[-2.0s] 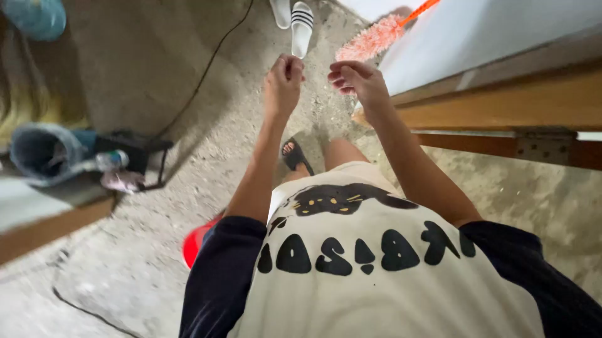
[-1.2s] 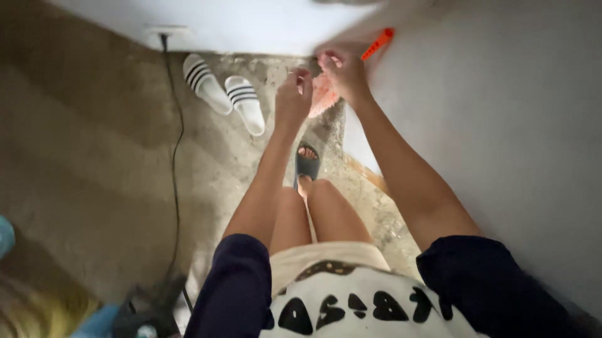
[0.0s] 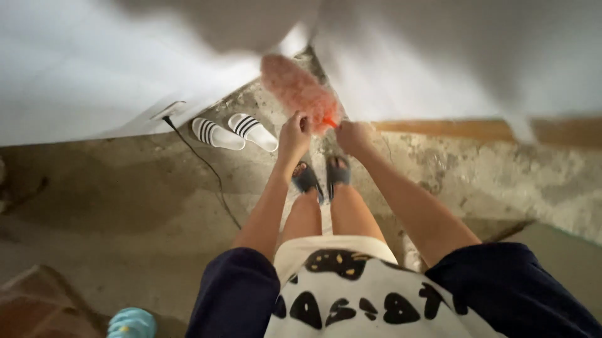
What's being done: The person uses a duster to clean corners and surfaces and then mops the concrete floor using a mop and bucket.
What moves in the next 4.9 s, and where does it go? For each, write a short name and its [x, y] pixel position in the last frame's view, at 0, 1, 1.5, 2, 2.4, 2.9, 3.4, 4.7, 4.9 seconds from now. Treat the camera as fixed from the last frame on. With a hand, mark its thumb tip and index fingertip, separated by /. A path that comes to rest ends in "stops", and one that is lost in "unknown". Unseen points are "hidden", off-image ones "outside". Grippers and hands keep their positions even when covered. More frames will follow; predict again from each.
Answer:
orange and white fluffy duster: [307, 96] [597, 233] outside outside outside outside outside outside outside
left hand: [309, 118]/[306, 117] [597, 252]/[591, 245] outside outside outside outside outside outside outside
right hand: [337, 130]/[344, 135] [553, 249]/[541, 245] outside outside outside outside outside outside outside

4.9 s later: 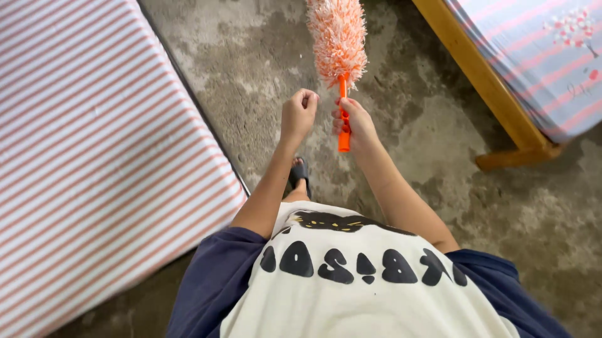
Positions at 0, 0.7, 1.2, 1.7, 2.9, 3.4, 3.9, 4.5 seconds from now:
orange and white fluffy duster: [340, 56] outside outside outside outside outside outside outside
left hand: [314, 94]/[315, 98] outside outside outside outside outside outside outside
right hand: [343, 99]/[339, 101] outside outside outside outside outside outside outside

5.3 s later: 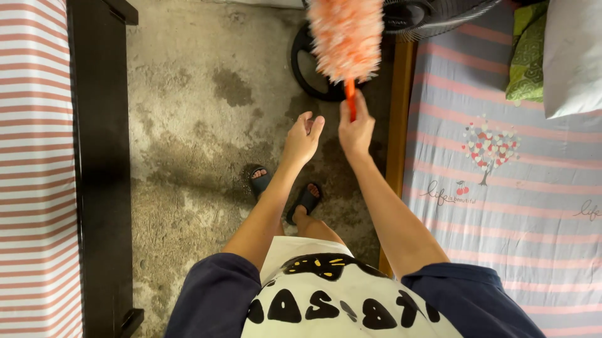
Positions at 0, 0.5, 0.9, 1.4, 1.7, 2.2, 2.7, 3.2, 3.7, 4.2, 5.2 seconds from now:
orange and white fluffy duster: [347, 43] [232, 10] outside outside outside outside outside outside outside outside outside
left hand: [320, 117]/[310, 114] [242, 77]/[242, 73] outside outside outside outside outside/[275, 1] outside outside outside outside
right hand: [344, 102]/[355, 90] [237, 94]/[242, 71] [256, 71]/[257, 70] [260, 23]/[261, 25] [262, 17]/[260, 22] [245, 0]/[246, 2] [258, 18]/[259, 19] outside outside outside outside

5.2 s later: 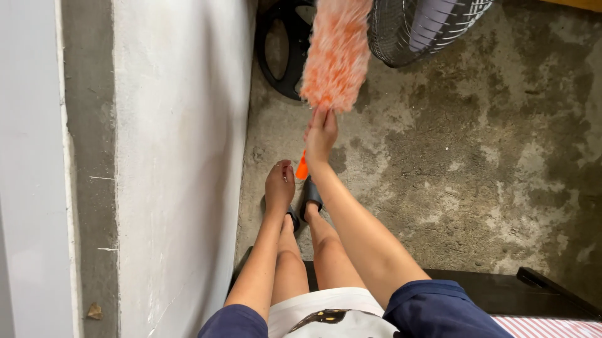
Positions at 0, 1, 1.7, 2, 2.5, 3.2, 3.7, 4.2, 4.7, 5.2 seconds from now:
orange and white fluffy duster: [334, 68] [325, 77] [325, 99] [307, 96] [302, 68] [323, 94] [332, 77] [346, 61] [348, 83] [326, 114]
left hand: [289, 167]/[289, 161] [286, 165]/[287, 160] [285, 132]/[285, 130] [285, 131]/[285, 128] [271, 124]/[271, 122] [293, 119]/[293, 117] [308, 119]/[308, 117] [299, 117]/[299, 115] [303, 119]/[302, 117] [306, 125]/[306, 123]
right hand: [324, 106]/[315, 113] [320, 100]/[315, 111] [327, 132]/[330, 136] [320, 122]/[322, 120] [299, 83]/[299, 85] [332, 129]/[336, 127] [336, 104]/[336, 104] [347, 75]/[348, 75] [340, 117]/[345, 112] [347, 136]/[351, 134]

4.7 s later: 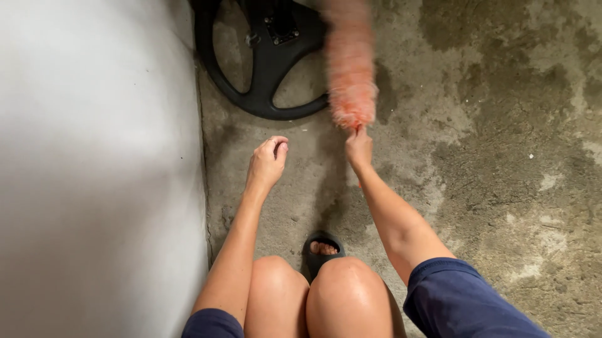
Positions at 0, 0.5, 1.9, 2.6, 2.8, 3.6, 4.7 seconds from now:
orange and white fluffy duster: [352, 75] [326, 128] hidden hidden hidden hidden outside
left hand: [285, 144]/[284, 140] [291, 155]/[290, 151] unknown
right hand: [349, 130]/[355, 122] [370, 160]/[375, 156] outside unknown

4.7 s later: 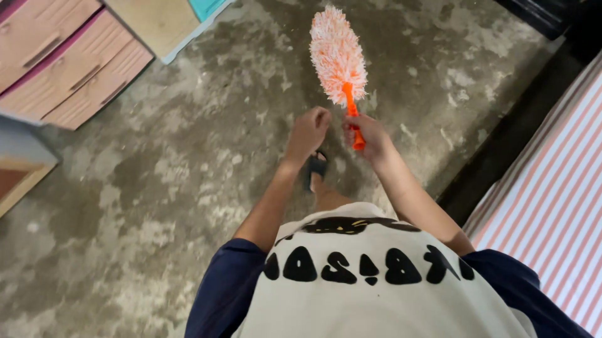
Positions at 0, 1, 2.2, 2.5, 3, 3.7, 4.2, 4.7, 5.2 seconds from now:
orange and white fluffy duster: [341, 68] outside outside outside outside outside outside outside outside
left hand: [328, 115]/[327, 115] outside outside outside outside outside outside outside outside
right hand: [348, 117]/[347, 117] outside outside outside outside outside outside outside outside

